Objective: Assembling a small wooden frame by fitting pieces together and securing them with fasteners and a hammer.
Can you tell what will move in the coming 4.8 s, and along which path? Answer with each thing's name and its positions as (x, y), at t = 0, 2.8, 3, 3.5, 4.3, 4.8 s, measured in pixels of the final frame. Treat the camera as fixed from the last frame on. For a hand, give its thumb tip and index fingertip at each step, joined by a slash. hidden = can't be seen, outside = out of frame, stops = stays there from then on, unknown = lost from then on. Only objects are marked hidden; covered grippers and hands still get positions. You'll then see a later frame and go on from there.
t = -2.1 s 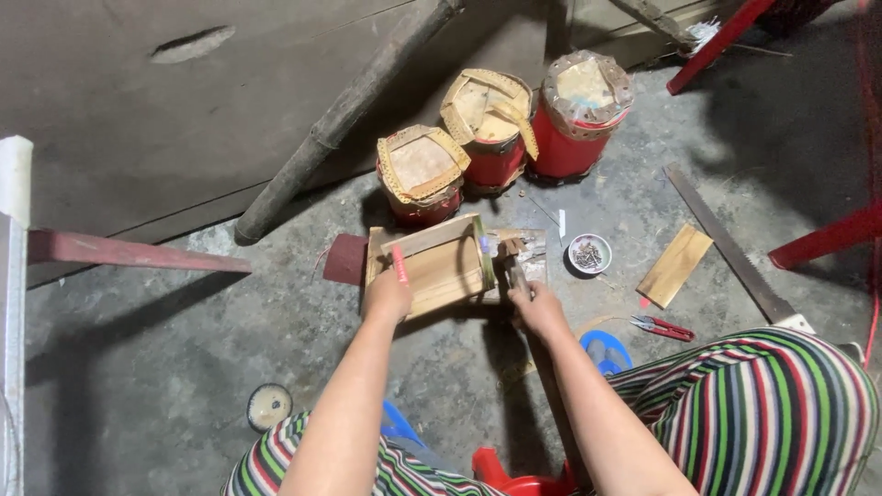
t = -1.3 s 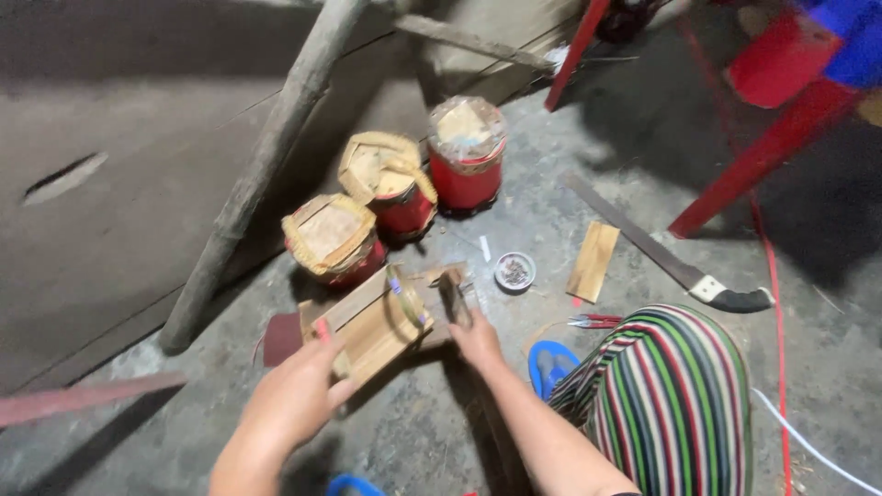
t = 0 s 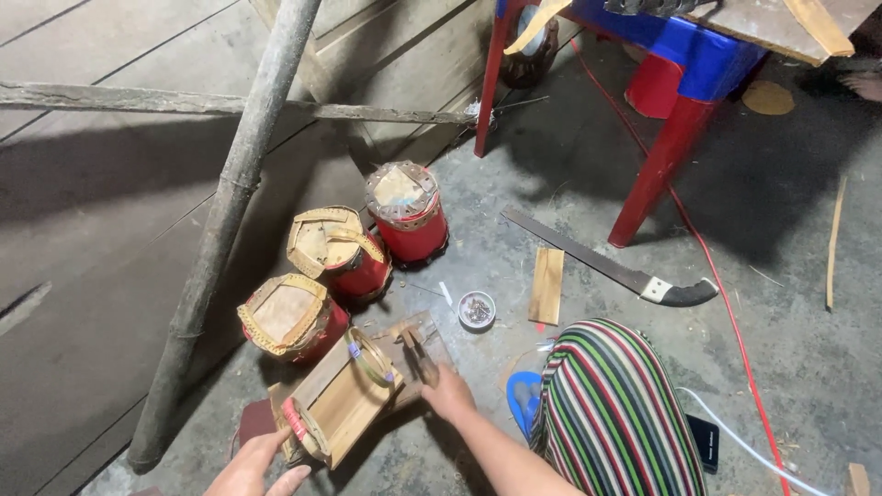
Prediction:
claw hammer with wooden handle: (429, 371) (414, 378) (414, 374) (415, 373) (410, 370) (411, 383)
left hand: (310, 464)/(290, 423) (290, 472)/(284, 426) (301, 458)/(286, 436) (309, 421)/(297, 433) (305, 427)/(302, 435) (308, 438)/(302, 443)
right hand: (418, 387)/(429, 372) (414, 393)/(420, 383) (412, 395)/(424, 376) (408, 394)/(416, 365) (404, 393)/(410, 371) (407, 403)/(415, 383)

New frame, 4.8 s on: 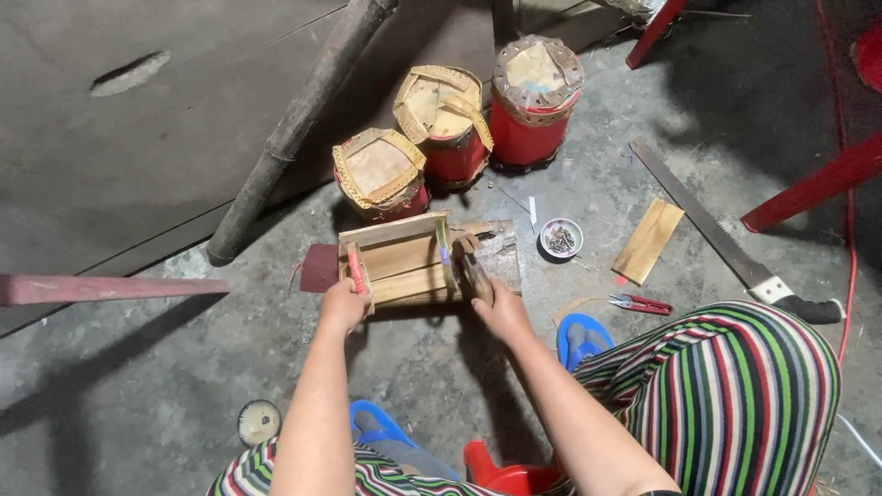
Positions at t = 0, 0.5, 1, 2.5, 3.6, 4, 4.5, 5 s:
claw hammer with wooden handle: (481, 284) (476, 276) (475, 266) (474, 260) (501, 259) (499, 261) (507, 274) (507, 274)
left hand: (369, 295)/(363, 297) (366, 286)/(365, 286) (356, 278)/(355, 278) (362, 261)/(354, 259) (355, 271)/(356, 271) (350, 274)/(354, 273) (359, 261)/(362, 259) (372, 262)/(373, 256)
right hand: (472, 301)/(484, 286) (463, 295)/(474, 279) (460, 281)/(474, 263) (461, 275)/(474, 259) (498, 284)/(512, 255) (491, 286)/(505, 258) (442, 281)/(452, 264) (452, 259)/(458, 255)

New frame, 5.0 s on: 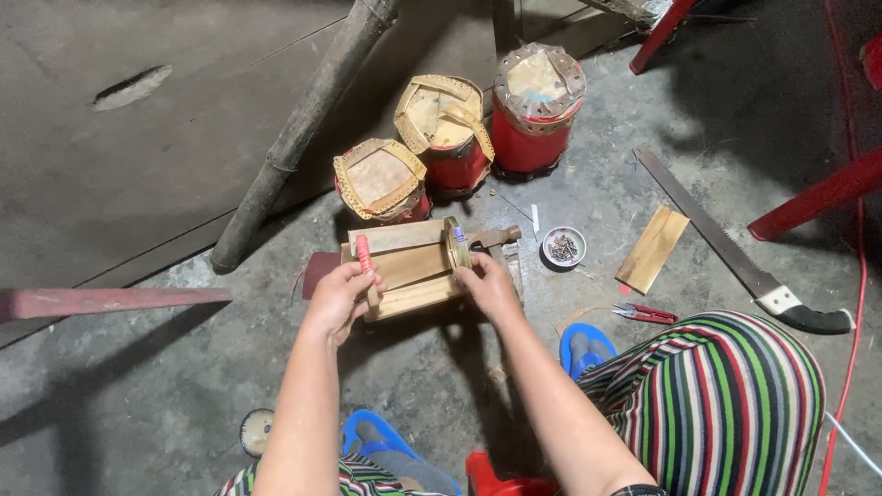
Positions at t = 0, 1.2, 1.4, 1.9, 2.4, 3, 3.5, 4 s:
wooden slat frame with bamboo rings: (408, 269) (403, 282) (404, 284) (405, 287) (404, 289) (401, 289) (396, 265) (395, 258)
left hand: (373, 274)/(374, 268) (358, 291)/(358, 286) (361, 292)/(361, 290) (375, 289)/(346, 278) (374, 285)/(343, 278) (352, 276)/(361, 288) (352, 283)/(353, 276) (355, 292)/(355, 284)
right hand: (453, 270)/(460, 265) (444, 293)/(451, 291) (442, 294)/(448, 292) (453, 276)/(456, 276) (439, 273)/(446, 270) (439, 283)/(438, 270) (452, 287)/(448, 273) (452, 287)/(447, 276)

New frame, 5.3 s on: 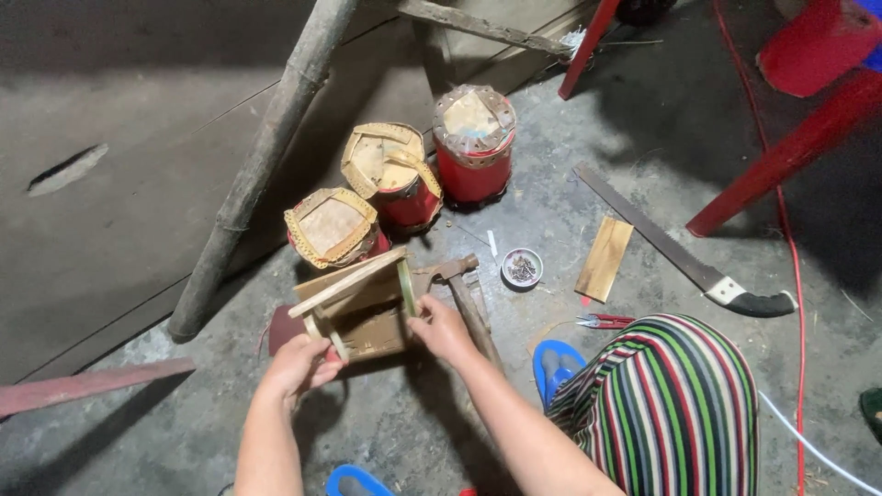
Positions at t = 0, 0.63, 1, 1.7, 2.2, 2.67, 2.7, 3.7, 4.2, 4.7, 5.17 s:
wooden slat frame with bamboo rings: (358, 299) (370, 341) stops
left hand: (329, 340)/(327, 348) (316, 332)/(322, 335) (317, 326)/(316, 318) (316, 328)/(313, 321) (323, 326)/(316, 324) (327, 320)/(288, 293) (328, 321)/(286, 290) (348, 412)/(333, 367) (348, 416)/(333, 371) stops
right hand: (408, 327)/(418, 320) (407, 315)/(408, 321) (404, 321)/(409, 305) (400, 333)/(405, 295) (398, 335)/(406, 294) (394, 341)/(404, 294) (394, 341)/(403, 294) stops

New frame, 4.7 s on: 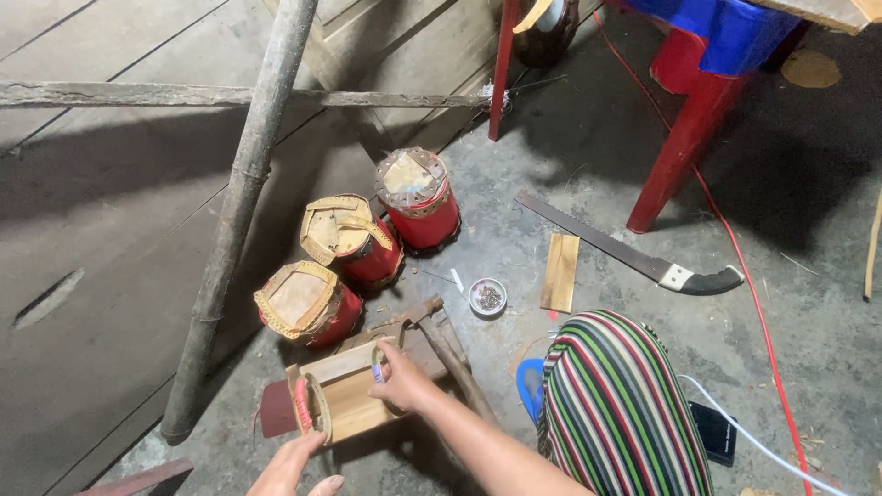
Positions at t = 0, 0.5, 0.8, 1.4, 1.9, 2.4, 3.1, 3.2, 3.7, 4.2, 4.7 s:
claw hammer with wooden handle: (445, 355) (445, 355) (445, 355) (445, 355) (438, 347) (421, 348) (412, 358) (407, 359) (404, 368) (412, 370) (405, 376)
left hand: (343, 474)/(324, 432) (345, 472)/(326, 432) (357, 477)/(340, 441) (398, 433)/(374, 425) (401, 399)/(386, 399) (375, 362)/(371, 369) (374, 344)/(370, 352) (378, 346)/(374, 352) (375, 350)/(371, 355) (402, 371)/(398, 380) (402, 382)/(398, 393)
right hand: (368, 392)/(377, 339) (366, 393)/(376, 339) (373, 355)/(392, 321) (438, 357)/(469, 336) (445, 374)/(460, 349) (418, 355)/(428, 353) (416, 379)/(429, 368) (413, 378)/(428, 370) (420, 387)/(437, 381) (426, 388)/(445, 379) (425, 394)/(444, 385)

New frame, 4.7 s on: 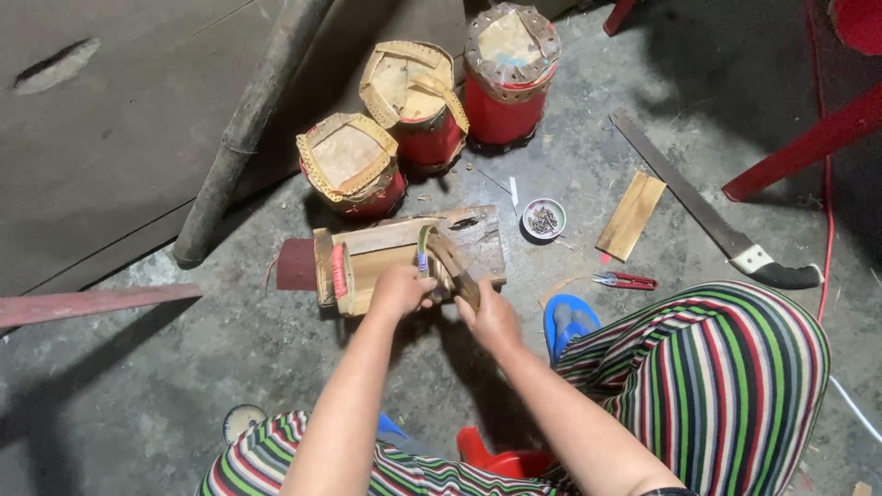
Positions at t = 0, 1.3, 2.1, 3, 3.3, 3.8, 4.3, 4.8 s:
wooden slat frame with bamboo rings: (390, 269) (388, 271) (383, 269) (386, 269) (387, 269) (404, 264) (419, 252) (396, 263)
claw hammer with wooden handle: (463, 282) (461, 286) (484, 255) (459, 272) stops
left hand: (437, 282)/(429, 291) (436, 282)/(426, 290) (430, 279)/(419, 284) (350, 257)/(352, 269) (339, 260)/(346, 266) (363, 244)/(367, 244) (386, 239)/(380, 230) (351, 258)/(355, 252)
right hand: (458, 301)/(476, 297) (452, 304)/(470, 298) (485, 271)/(498, 250) (421, 246)/(422, 241) (429, 255)/(428, 245) (461, 232)/(460, 229) (478, 223)/(476, 221) (460, 233)/(457, 230)

